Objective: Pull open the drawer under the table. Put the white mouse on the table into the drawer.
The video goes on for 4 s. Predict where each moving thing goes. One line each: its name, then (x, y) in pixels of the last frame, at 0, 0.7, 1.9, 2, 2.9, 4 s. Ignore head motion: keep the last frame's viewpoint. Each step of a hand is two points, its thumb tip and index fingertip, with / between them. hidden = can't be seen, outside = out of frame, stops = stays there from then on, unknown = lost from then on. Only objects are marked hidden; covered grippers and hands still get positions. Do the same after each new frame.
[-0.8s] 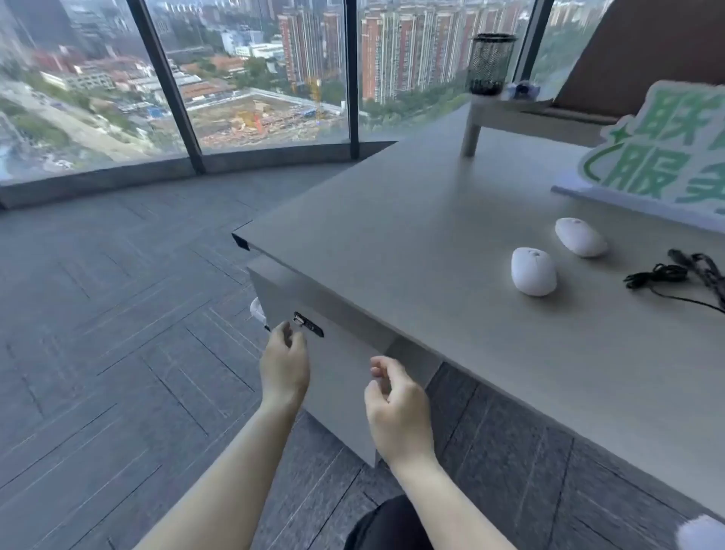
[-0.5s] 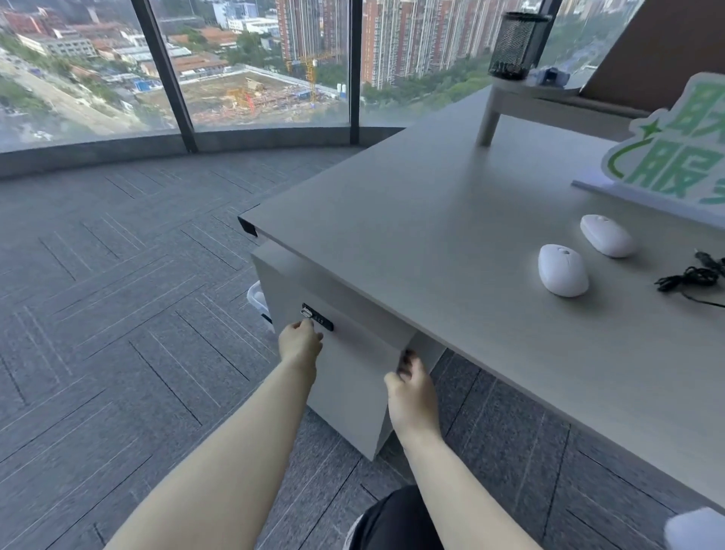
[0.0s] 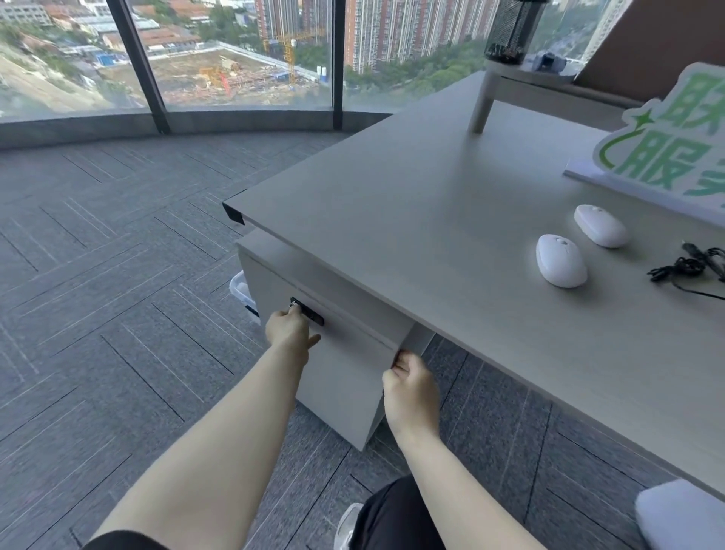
gray top drawer with lock: (317, 315) (251, 398) (277, 351) stops
white wireless mouse: (561, 261) (561, 261) (561, 261) (566, 259) (256, 277) hidden
white wireless mouse: (600, 226) (600, 226) (613, 225) (602, 224) (370, 247) (310, 360)
left hand: (297, 309)/(298, 312) (159, 441)/(168, 440) (575, 270)/(549, 233) (599, 271)/(570, 230) (281, 291)/(254, 254) (282, 288)/(285, 275)
right hand: (392, 375)/(386, 361) (241, 548)/outside (628, 253)/(626, 216) (622, 243)/(618, 207) (367, 270)/(367, 207) (321, 303)/(315, 283)

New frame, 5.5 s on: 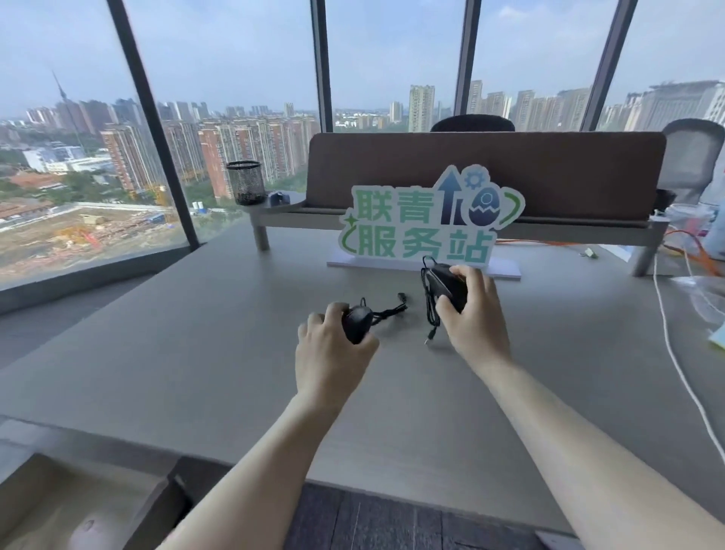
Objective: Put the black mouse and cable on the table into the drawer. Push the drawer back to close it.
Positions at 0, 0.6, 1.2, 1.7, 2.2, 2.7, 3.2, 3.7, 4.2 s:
gray top drawer with lock: (79, 510) (79, 510) (79, 510) (79, 510) outside outside (46, 539) (92, 495) (99, 484)
black mouse with cable: (356, 324) outside outside outside outside outside outside hidden hidden
black mouse with cable: (449, 287) (7, 404) outside outside outside outside outside hidden hidden
left hand: (368, 333)/(350, 307) outside outside outside outside outside outside (88, 507)/(56, 492) (88, 501)/(73, 488)
right hand: (443, 298)/(450, 272) (36, 412)/(42, 370) outside outside outside outside outside/(145, 514) (144, 503)/(182, 478) (158, 499)/(174, 496)

